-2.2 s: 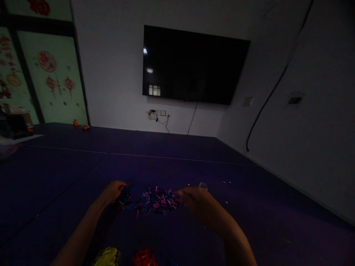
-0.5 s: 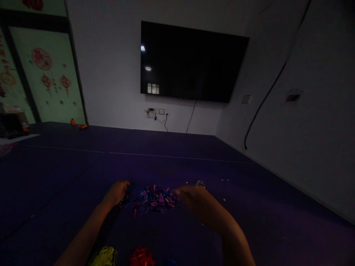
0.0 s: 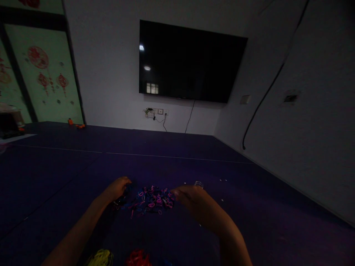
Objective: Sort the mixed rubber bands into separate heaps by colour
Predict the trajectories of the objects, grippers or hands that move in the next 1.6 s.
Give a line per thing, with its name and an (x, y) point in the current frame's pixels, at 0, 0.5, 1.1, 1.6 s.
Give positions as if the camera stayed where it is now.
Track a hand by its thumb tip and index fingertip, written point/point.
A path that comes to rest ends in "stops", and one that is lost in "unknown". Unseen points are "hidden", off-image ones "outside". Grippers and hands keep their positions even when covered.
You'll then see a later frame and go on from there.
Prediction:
left hand: (125, 188)/(133, 185) (128, 190)/(135, 190) (128, 191)/(135, 192) (135, 192)/(141, 191)
right hand: (176, 194)/(178, 206) (177, 193)/(174, 204) (184, 193)/(175, 196) (192, 191)/(182, 187)

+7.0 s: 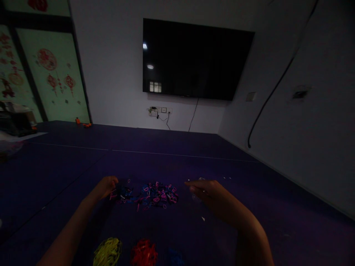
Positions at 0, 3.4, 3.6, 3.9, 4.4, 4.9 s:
blue rubber band: hidden hidden hidden (116, 182) (151, 186) (154, 188)
right hand: (191, 188)/(181, 186) (191, 188)/(180, 187) (191, 188)/(181, 187) (189, 188)/(181, 191) (151, 187)/(149, 184) (152, 187)/(152, 188)

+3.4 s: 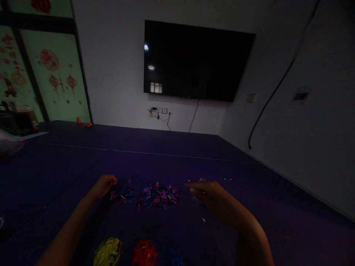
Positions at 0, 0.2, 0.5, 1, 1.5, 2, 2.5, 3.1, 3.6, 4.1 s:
blue rubber band: hidden hidden (117, 182) (151, 186) (155, 188) (168, 205) (172, 257) hidden hidden hidden
left hand: (115, 183)/(116, 186) (114, 184)/(115, 186) (118, 181)/(118, 183) (152, 187)/(154, 190) (155, 190)/(158, 187) (139, 196)/(146, 193) (111, 191)/(115, 191) (125, 190)/(125, 192) (122, 191)/(124, 192) (126, 192)/(127, 193)
right hand: (191, 189)/(181, 187) (191, 189)/(181, 188) (190, 189)/(181, 191) (152, 187)/(149, 184) (153, 187)/(153, 189) (172, 206)/(166, 210) (174, 263)/outside (179, 216)/(170, 218) (192, 210)/(186, 214) (193, 203)/(186, 208)

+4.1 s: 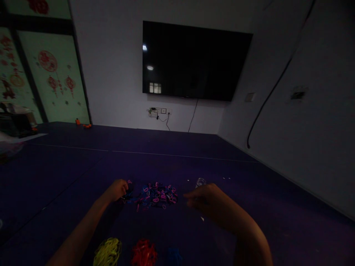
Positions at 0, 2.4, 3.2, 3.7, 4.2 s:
blue rubber band: hidden (134, 194) (148, 195) (179, 257) hidden
left hand: (125, 193)/(127, 193) (129, 194)/(134, 197) (144, 196)/(149, 197) (173, 261)/(182, 265) (155, 240)/(161, 245)
right hand: (191, 202)/(185, 207) (188, 197)/(197, 213) (188, 197)/(192, 213) (190, 197)/(191, 211) unknown

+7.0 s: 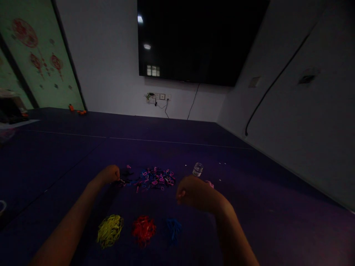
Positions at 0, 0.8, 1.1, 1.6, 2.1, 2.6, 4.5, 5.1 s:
blue rubber band: hidden hidden hidden hidden hidden hidden (127, 168) (176, 223)
left hand: (117, 180)/(118, 183) (117, 174)/(117, 178) (117, 175)/(116, 178) (116, 179)/(116, 182) (121, 181)/(120, 184) (122, 175)/(126, 176) (127, 173)/(130, 170) (166, 218)/(177, 224)

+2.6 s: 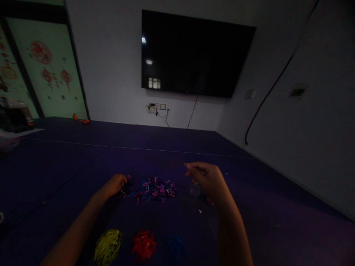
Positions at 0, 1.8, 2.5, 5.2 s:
blue rubber band: hidden (128, 178) (178, 238) hidden
left hand: (122, 185)/(125, 186) (127, 183)/(130, 180) (167, 233)/(179, 240) unknown
right hand: (187, 166)/(183, 168) (184, 169)/(181, 173) (180, 178)/(175, 177) (182, 179)/(176, 182)

